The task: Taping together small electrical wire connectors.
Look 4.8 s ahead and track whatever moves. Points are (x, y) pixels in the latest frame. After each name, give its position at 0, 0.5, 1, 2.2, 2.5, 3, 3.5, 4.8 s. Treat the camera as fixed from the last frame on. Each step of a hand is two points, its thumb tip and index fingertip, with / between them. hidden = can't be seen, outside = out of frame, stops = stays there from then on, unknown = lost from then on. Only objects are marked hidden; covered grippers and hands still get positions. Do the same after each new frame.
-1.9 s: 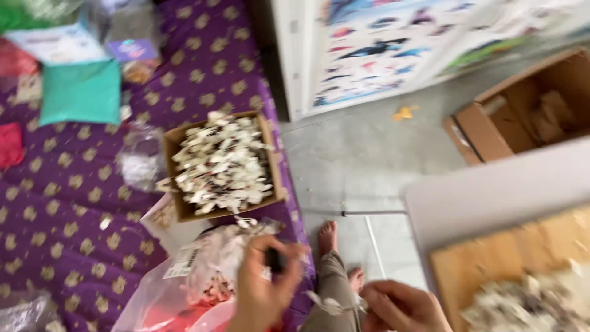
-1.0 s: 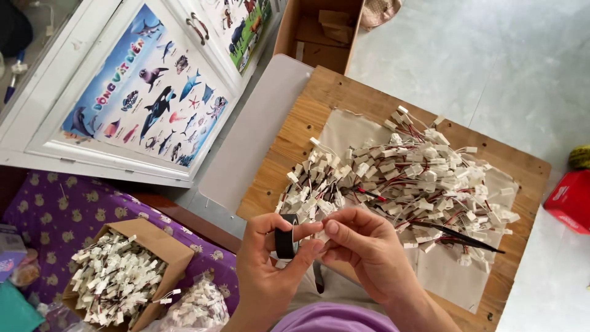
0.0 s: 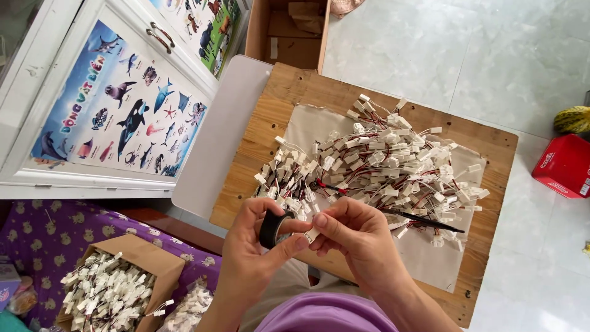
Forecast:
black tape roll: (275, 229) (279, 231) (284, 197) (329, 200) (328, 198) (319, 200) (332, 228) (292, 254)
wire with white connectors: (313, 231) (308, 234) (304, 201) (329, 196) (329, 193) (310, 211) (321, 205) (299, 236)
left hand: (300, 238)/(279, 215) (307, 234)/(289, 218) (309, 193)/(295, 185) (328, 202)/(298, 158) (332, 193)/(302, 153) (269, 167)/(284, 148) (311, 222)/(277, 167) (300, 231)/(302, 237)
right hand: (322, 217)/(321, 223) (314, 225)/(311, 213) (320, 212)/(314, 199) (341, 206)/(339, 204) (341, 206)/(340, 205) (336, 223)/(332, 219) (353, 216)/(343, 221) (313, 244)/(308, 230)

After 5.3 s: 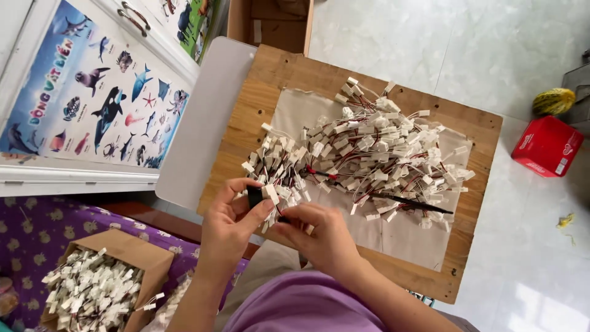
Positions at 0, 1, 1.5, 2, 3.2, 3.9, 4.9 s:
black tape roll: (255, 197) (265, 192) (258, 158) (310, 153) (314, 190) (322, 176) (311, 188)
wire with white connectors: (280, 214) (286, 224) (279, 170) hidden hidden hidden hidden
wire with white connectors: hidden hidden hidden (329, 159) (321, 181) (318, 195) (308, 201)
left hand: (268, 201)/(261, 184) (280, 192)/(266, 178) (281, 159)/(260, 147) (335, 163)/(320, 148) (316, 186)/(284, 140) (310, 156)/(278, 107) (318, 212)/(301, 164)
right hand: (281, 224)/(282, 213) (285, 215)/(280, 216) (343, 171)/(323, 169) (339, 174)/(333, 158) (328, 192)/(327, 189) (330, 209)/(329, 205) (325, 210)/(322, 207)

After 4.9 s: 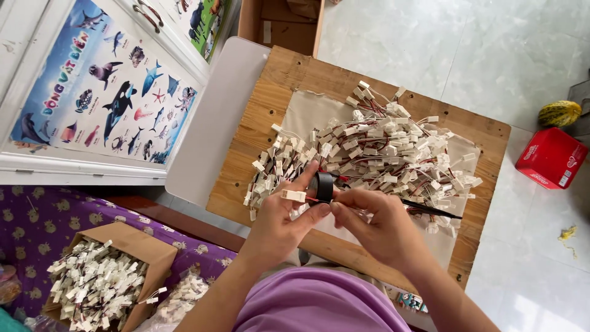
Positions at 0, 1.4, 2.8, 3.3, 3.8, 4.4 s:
black tape roll: (323, 187) (288, 176) (293, 153) (328, 186) (336, 182) (347, 177)
wire with white connectors: hidden hidden (331, 175) (334, 180) (339, 178) (345, 192)
left hand: (329, 211)/(313, 162) (303, 186)/(298, 164) (312, 163)/(298, 144) (328, 191)/(301, 136) (338, 174)/(306, 133) (342, 179)/(314, 101)
right hand: (335, 210)/(331, 206) (317, 201)/(313, 203) (335, 181)/(339, 179) (341, 190)/(340, 187) (345, 190)/(343, 186) (348, 203)/(342, 200)

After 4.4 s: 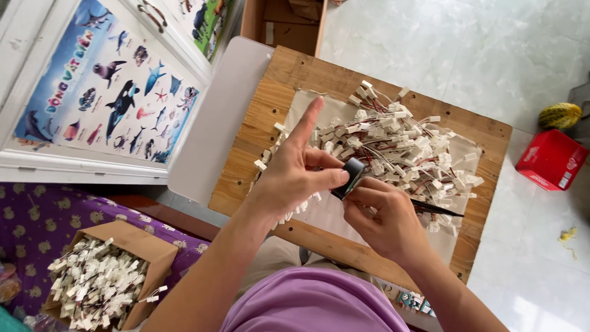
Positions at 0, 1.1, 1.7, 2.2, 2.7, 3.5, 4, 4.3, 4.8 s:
black tape roll: (348, 178) (342, 204) (323, 215) (308, 241) (294, 177) (275, 141) (330, 153) (331, 153) (283, 150)
wire with white connectors: (346, 194) (341, 182) (335, 197) (327, 204) (322, 195) (292, 159) hidden hidden hidden
wire with white connectors: hidden hidden hidden hidden hidden (364, 135) (364, 164) (355, 158) (321, 168)
left hand: (343, 180)/(316, 103) (334, 232)/(296, 163) (334, 214)/(333, 175) (312, 214)/(317, 219) (318, 183)/(302, 165) (307, 145)/(282, 129) (356, 168)/(340, 144) (357, 166)/(346, 141) (309, 158)/(292, 143)
right hand: (349, 204)/(343, 201) (364, 195)/(354, 199) (339, 204)/(339, 192) (331, 208)/(326, 206) (324, 202)/(318, 201) (371, 146)/(374, 151) (378, 166)/(371, 165) (363, 162)/(356, 134) (331, 178)/(331, 172)

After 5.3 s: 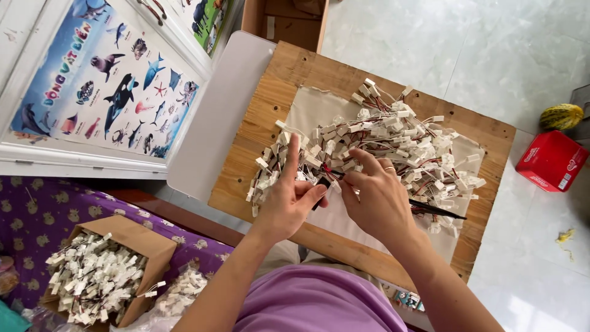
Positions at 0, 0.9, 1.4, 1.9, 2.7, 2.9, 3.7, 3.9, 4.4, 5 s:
black tape roll: (320, 192) (331, 185) (358, 174) (360, 190) (312, 218) (306, 232) (290, 168) (271, 147) (348, 145) (300, 141)
wire with white connectors: (336, 183) (339, 176) (353, 190) (357, 203) (322, 202) (312, 211) (314, 201) (293, 163) hidden hidden
wire with white connectors: hidden hidden hidden hidden hidden hidden hidden hidden (370, 145) (338, 159)
left hand: (324, 188)/(292, 137) (325, 161)/(306, 127) (356, 179)/(318, 93) (345, 189)/(320, 110) (325, 215)/(321, 206) (315, 212)/(319, 214) (314, 172)/(297, 156) (298, 151)/(273, 140) (373, 150)/(353, 132) (323, 147)/(310, 133)
right hand: (345, 184)/(347, 182) (348, 182)/(345, 174) (353, 199)/(348, 199) (354, 212)/(347, 215) (332, 206)/(332, 200) (324, 213)/(323, 206) (330, 190)/(322, 187) (362, 146)/(349, 139) (371, 167)/(367, 146) (352, 169)/(345, 167)

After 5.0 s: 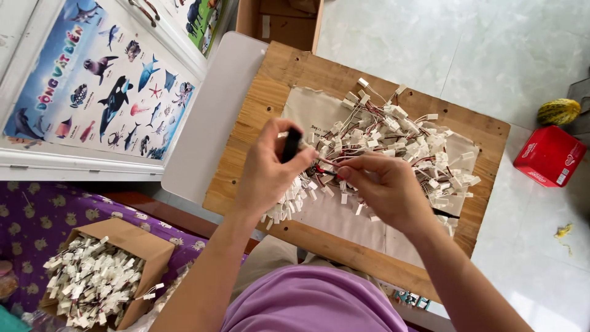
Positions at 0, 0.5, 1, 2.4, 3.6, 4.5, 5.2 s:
black tape roll: (291, 146) (284, 174) (322, 189) (336, 202) (305, 250) (268, 174) (281, 154)
wire with white connectors: (330, 163) (325, 181) (328, 183) (321, 212) (299, 245) (306, 210) hidden
left hand: (315, 152)/(302, 137) (291, 180)/(283, 151) (324, 185)/(297, 135) (310, 166)/(310, 128) (306, 224)/(310, 229) (295, 179)/(276, 163) (296, 163)/(291, 146)
right hand: (344, 173)/(338, 171) (334, 191)/(338, 190) (334, 191)/(337, 190) (342, 229)/(340, 234) (316, 233)/(312, 228) (327, 198)/(314, 186) (333, 186)/(336, 184)

